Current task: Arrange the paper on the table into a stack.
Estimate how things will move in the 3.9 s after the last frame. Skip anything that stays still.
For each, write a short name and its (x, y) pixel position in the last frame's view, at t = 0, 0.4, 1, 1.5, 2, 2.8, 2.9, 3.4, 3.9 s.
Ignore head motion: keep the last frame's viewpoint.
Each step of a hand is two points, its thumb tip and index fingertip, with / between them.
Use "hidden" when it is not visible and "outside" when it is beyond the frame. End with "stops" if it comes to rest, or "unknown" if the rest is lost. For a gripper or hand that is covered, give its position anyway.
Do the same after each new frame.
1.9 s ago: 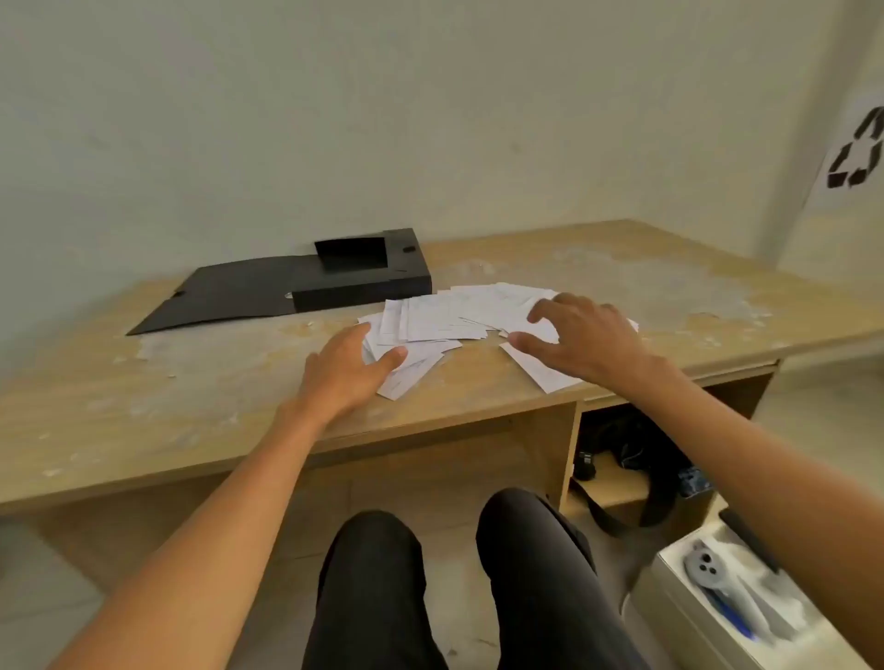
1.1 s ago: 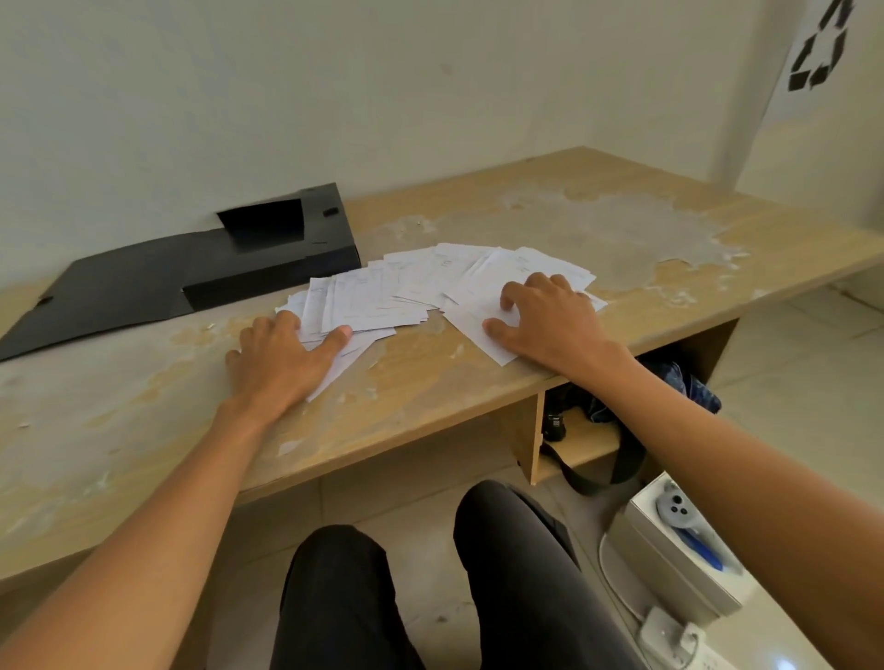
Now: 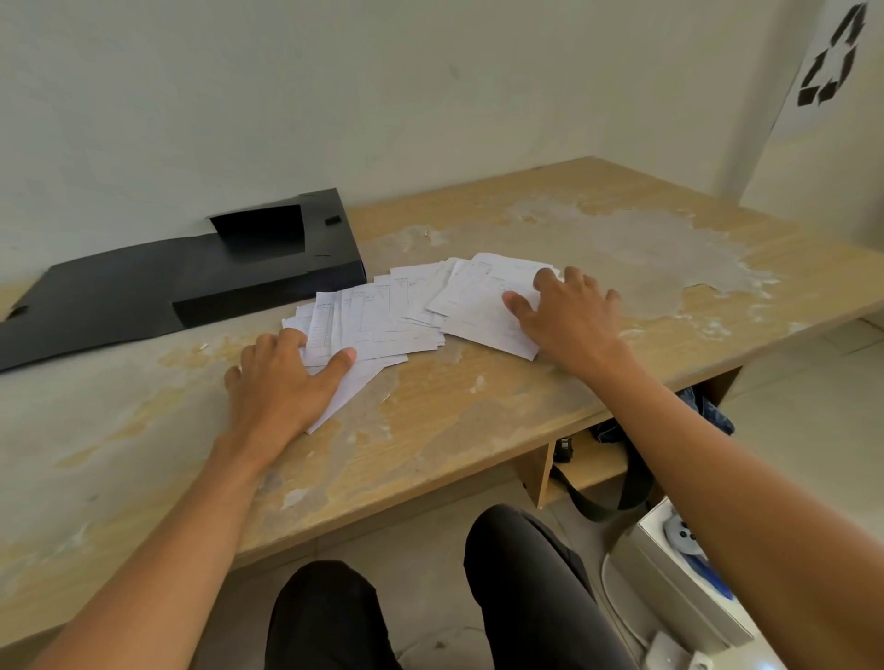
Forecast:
stack of white papers: (417, 307) (407, 308) (386, 316) (389, 316) (386, 322) (380, 332) stops
left hand: (348, 349)/(303, 340) (349, 349)/(306, 340) (350, 347)/(310, 341) (347, 344)/(314, 339) (354, 346)/(322, 343) (363, 362)/(331, 365) (362, 362)/(330, 360) (347, 364)/(297, 372) (318, 338)/(281, 333)
right hand: (509, 292)/(542, 284) (492, 304)/(512, 292) (458, 296)/(479, 270) (432, 290)/(478, 265) (422, 293)/(448, 267) (404, 310)/(434, 274) stops

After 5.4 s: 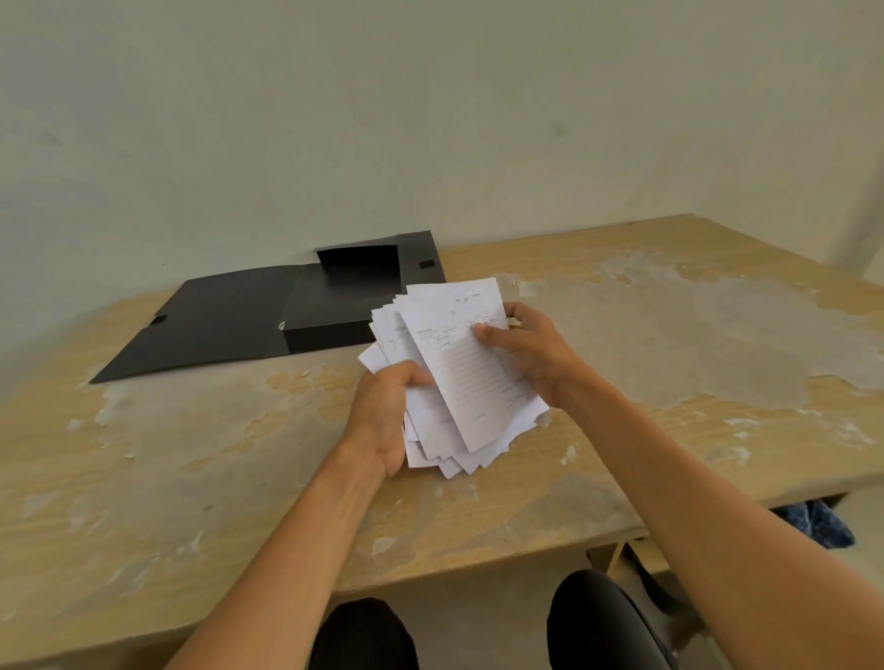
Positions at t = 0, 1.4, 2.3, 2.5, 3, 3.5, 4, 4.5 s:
stack of white papers: (450, 376) (436, 338) (437, 339) (435, 340) (436, 336) (436, 329) (431, 337) (430, 338)
left hand: (431, 377)/(439, 352) (434, 338)/(423, 307) (412, 293)/(397, 276) (418, 293)/(368, 247) (419, 322)/(395, 304) (418, 330)/(404, 309) (416, 344)/(403, 320) (411, 343)/(408, 318)
right hand: (472, 328)/(482, 320) (454, 341)/(444, 319) (459, 292)/(448, 255) (454, 302)/(479, 242) (448, 335)/(442, 313) (451, 345)/(446, 319) (446, 348)/(437, 322) (443, 354)/(435, 330)

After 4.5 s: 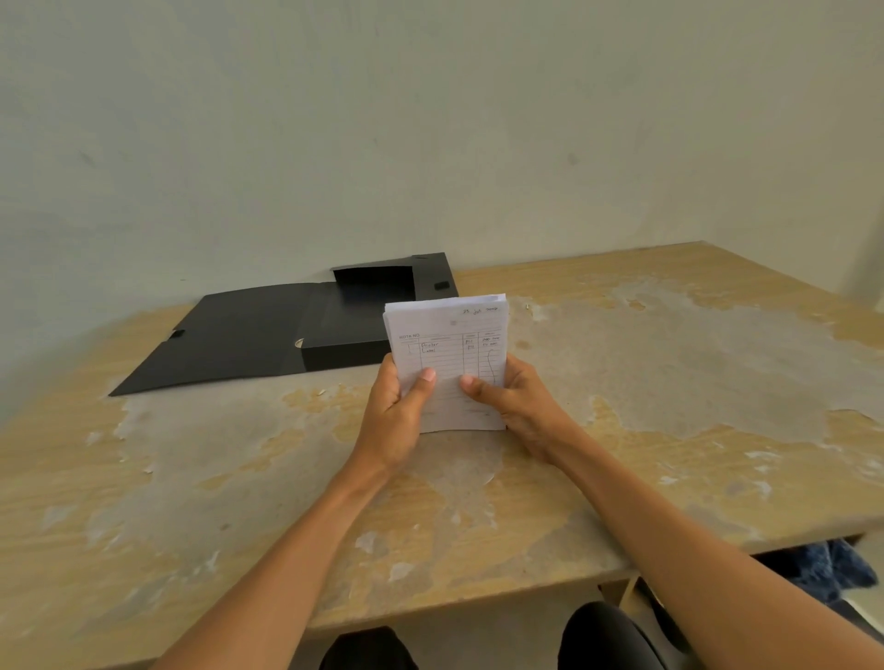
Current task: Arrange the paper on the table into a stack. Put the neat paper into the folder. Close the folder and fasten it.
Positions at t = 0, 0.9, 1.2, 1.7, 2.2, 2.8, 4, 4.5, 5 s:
stack of white papers: (449, 362) (356, 289) (361, 278) (379, 298) (404, 299) (407, 299) (395, 301) stops
black box folder: (311, 323) (311, 323) (311, 323) (328, 311) (340, 305) (346, 304) (318, 322) (316, 320) (317, 310)
left hand: (431, 366)/(428, 342) (328, 288)/(333, 279) (337, 277)/(342, 267) (362, 300)/(366, 300) (398, 302)/(389, 299) (400, 305)/(392, 303) (207, 358)/(136, 378) (183, 359)/(111, 375) (143, 303)/(133, 295)
right hand: (462, 378)/(454, 354) (429, 328)/(445, 304) (417, 328)/(440, 303) (421, 332)/(440, 312) stops

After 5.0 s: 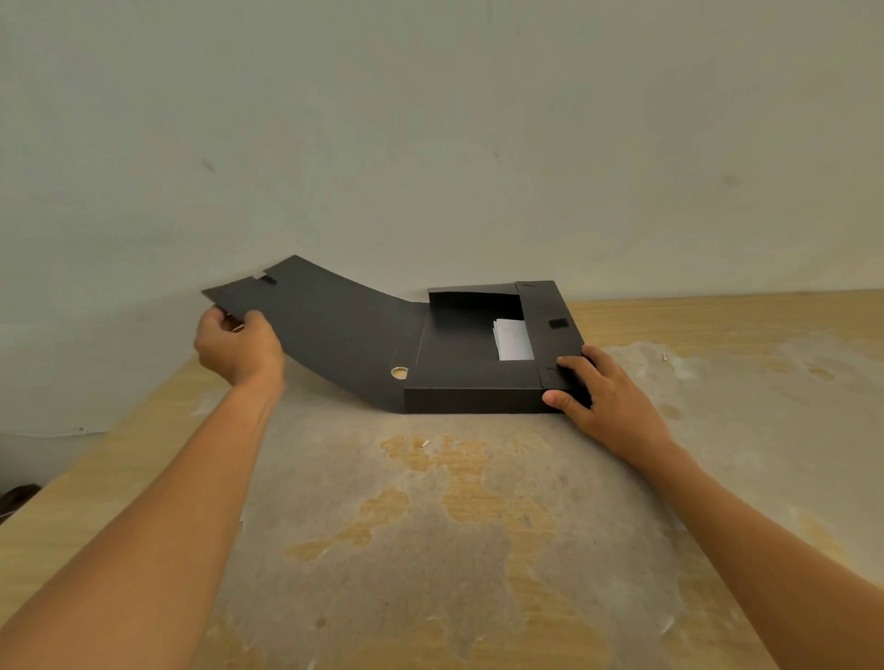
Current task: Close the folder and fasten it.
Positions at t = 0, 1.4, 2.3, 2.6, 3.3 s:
black box folder: (425, 345) (500, 335) (490, 343) (489, 345) (497, 339)
left hand: (249, 324)/(240, 313) (551, 364)/(555, 348) (566, 325)/(569, 312) (568, 325)/(572, 315) (556, 331)/(552, 320)
right hand: (547, 391)/(561, 359) (550, 391)/(609, 319) (548, 391)/(574, 360) (545, 394)/(568, 361) (545, 401)/(576, 344)

